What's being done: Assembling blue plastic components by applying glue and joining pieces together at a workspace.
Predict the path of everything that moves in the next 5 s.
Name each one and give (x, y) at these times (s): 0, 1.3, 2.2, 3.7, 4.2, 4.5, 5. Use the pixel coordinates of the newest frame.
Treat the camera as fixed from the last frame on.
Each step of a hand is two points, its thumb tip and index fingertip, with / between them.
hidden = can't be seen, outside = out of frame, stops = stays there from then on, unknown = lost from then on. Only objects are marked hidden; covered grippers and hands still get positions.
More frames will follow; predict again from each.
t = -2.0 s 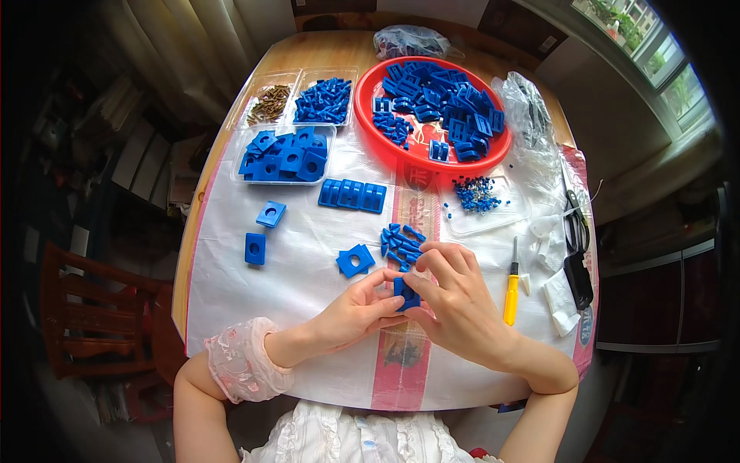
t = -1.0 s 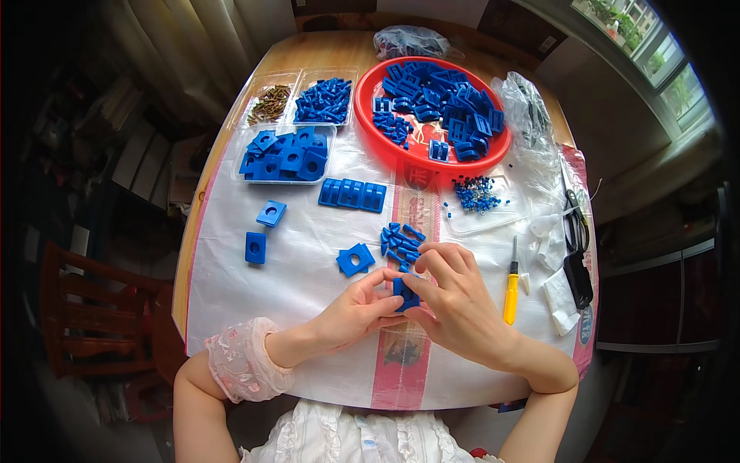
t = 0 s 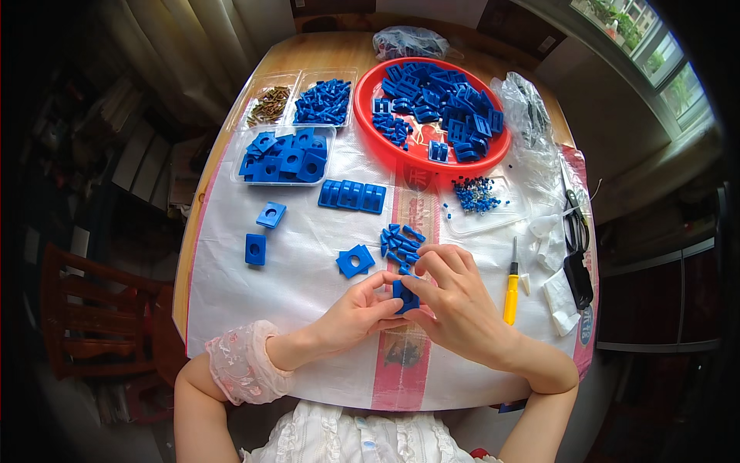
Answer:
left hand: (401, 301)/(412, 283) (401, 297)/(412, 280) (404, 305)/(410, 266) (403, 313)/(411, 295) (402, 312)/(406, 295) stops
right hand: (422, 310)/(407, 282) (425, 311)/(422, 264) (423, 302)/(415, 291) (420, 309)/(416, 302) stops

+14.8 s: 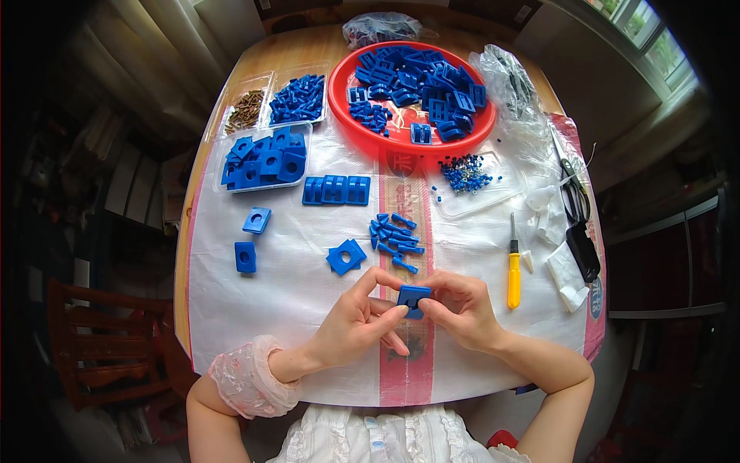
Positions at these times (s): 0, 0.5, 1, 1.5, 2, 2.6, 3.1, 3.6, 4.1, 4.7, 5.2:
left hand: (403, 311)/(400, 291) (404, 311)/(398, 292) (403, 313)/(400, 293) (403, 319)/(407, 298) (403, 323)/(412, 302) (407, 321)/(406, 301) (405, 313)/(405, 299) stops

